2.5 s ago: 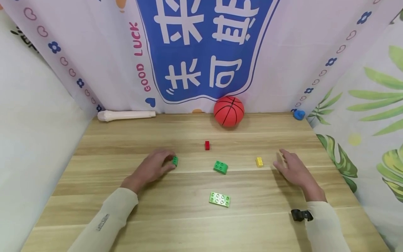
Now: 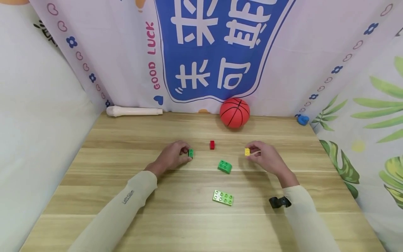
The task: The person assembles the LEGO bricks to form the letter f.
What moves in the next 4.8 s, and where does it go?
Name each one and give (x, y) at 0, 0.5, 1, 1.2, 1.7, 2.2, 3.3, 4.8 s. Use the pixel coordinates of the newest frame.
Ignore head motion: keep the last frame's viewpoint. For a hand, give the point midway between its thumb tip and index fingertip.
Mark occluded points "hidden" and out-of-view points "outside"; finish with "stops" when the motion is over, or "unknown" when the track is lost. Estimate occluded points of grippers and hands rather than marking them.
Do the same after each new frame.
small yellow brick: (247, 152) (209, 148) (191, 151) stops
right hand: (240, 152) (202, 149) (185, 152) (184, 152) (184, 151) (184, 152) (185, 152) (219, 188)

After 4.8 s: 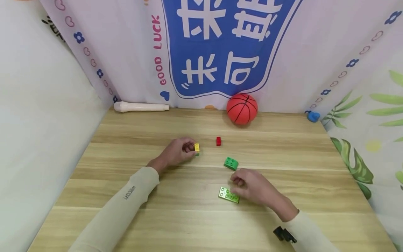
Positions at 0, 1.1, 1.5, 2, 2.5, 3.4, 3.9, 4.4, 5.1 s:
lime green flat plate: (229, 195) (229, 193) (228, 192) (220, 163) (202, 147) (200, 147) stops
right hand: (225, 185) (222, 195) (220, 193) (212, 164) (195, 148) stops

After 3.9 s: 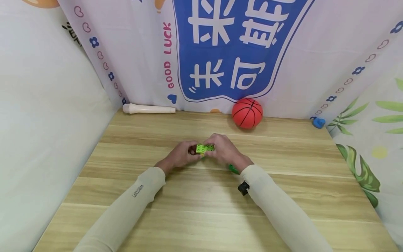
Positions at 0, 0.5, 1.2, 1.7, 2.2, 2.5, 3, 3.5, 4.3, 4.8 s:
right hand: (198, 150) (198, 150) (198, 150) (198, 150) (198, 150) (198, 150) (198, 151) (218, 139) (218, 146) (218, 147)

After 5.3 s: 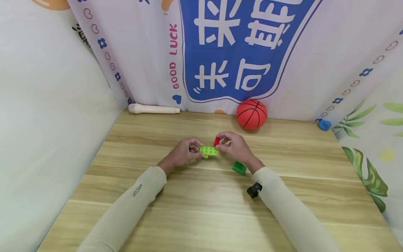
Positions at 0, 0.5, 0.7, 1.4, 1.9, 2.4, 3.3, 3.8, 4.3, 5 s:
small red brick: (217, 141) (205, 147) stops
right hand: (210, 142) (198, 148) (198, 148) (199, 149) (199, 149) (200, 149) (201, 150) (200, 150) (200, 150) (231, 160)

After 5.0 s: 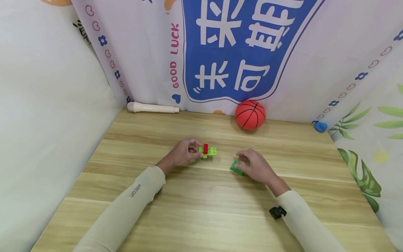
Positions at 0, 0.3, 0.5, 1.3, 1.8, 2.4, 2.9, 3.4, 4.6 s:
wide green brick: (237, 167) (238, 166) (238, 167) (238, 167) (234, 152) (210, 146) (209, 147) (210, 148) (214, 146)
right hand: (230, 159) (232, 167) (231, 168) (231, 167) (227, 152) (203, 145) (202, 147) (202, 147) (212, 151)

